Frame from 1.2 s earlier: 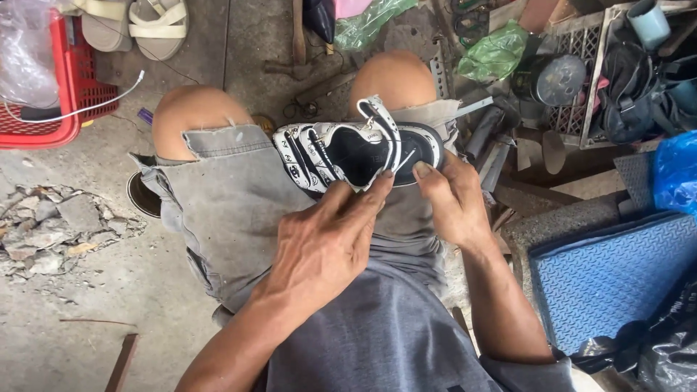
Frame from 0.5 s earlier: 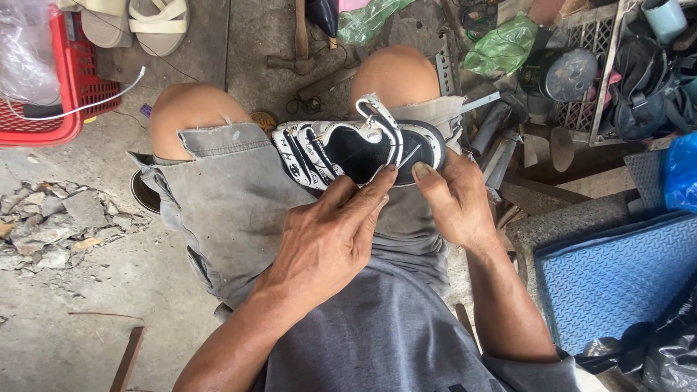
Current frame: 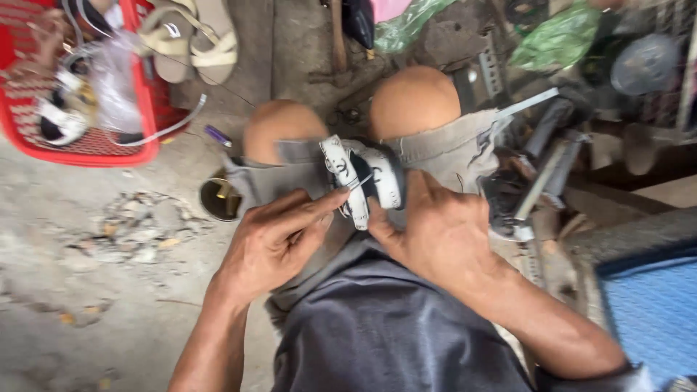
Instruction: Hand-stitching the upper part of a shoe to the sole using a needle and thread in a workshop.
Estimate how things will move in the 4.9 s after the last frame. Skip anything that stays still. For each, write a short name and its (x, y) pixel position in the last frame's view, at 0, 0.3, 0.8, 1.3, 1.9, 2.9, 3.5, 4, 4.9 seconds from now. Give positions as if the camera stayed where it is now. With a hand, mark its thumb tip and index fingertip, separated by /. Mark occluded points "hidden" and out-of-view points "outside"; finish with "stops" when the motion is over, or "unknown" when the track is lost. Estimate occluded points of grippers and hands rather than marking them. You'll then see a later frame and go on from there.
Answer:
white and black patterned sandal: (365, 180) (356, 166) (345, 175) (352, 181) (343, 181) (351, 180) (360, 181) (350, 188) (357, 187)
stitching awl needle: (357, 185) (357, 168) hidden hidden hidden (349, 187) (362, 178) (372, 170) (381, 166)
thin dark thread: hidden (451, 182) (451, 182) (451, 182) (451, 182) (451, 182) (451, 182) (406, 170) (398, 167)
left hand: (326, 218)/(346, 191) (325, 188)/(353, 167) (305, 200)/(305, 176) (316, 193)/(316, 182) (331, 207)/(315, 185) (327, 204)/(343, 183) (342, 190)/(364, 165) (321, 198)/(332, 183) (348, 185)/(344, 182)
right hand: (376, 200)/(414, 191) (360, 194)/(397, 195) (356, 219)/(388, 183) (388, 197)/(392, 178) (346, 241)/(380, 198) (362, 209)/(397, 210) (367, 199)/(402, 195) (435, 191)/(419, 160) (407, 188)/(399, 166)

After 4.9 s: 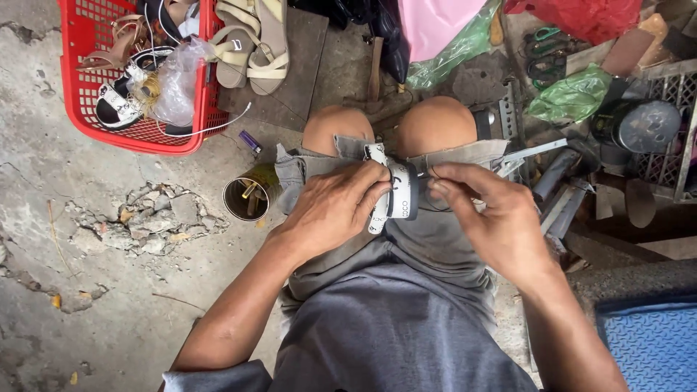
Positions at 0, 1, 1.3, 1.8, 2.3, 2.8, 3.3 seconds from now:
white and black patterned sandal: (392, 189) (385, 196) (388, 201) (386, 194) (392, 191) (406, 190) (412, 189)
stitching awl needle: (416, 174) (312, 211) (338, 203) (345, 205) (384, 201) (415, 202) (326, 248)
thin dark thread: (428, 179) (350, 201) (437, 211) (428, 196) (428, 177) (441, 178) (468, 169)
left hand: (386, 187)/(380, 185) (328, 222)/(297, 206) (334, 211)/(321, 212) (340, 207)/(359, 187) (372, 197)/(359, 203) (390, 200)/(389, 185) (312, 266)/(308, 270)
right hand: (438, 195)/(432, 175) (431, 213)/(416, 217) (465, 228)/(445, 239) (415, 247)/(415, 198) (394, 229)/(416, 168) (402, 225)/(430, 167) (423, 229)/(458, 164)

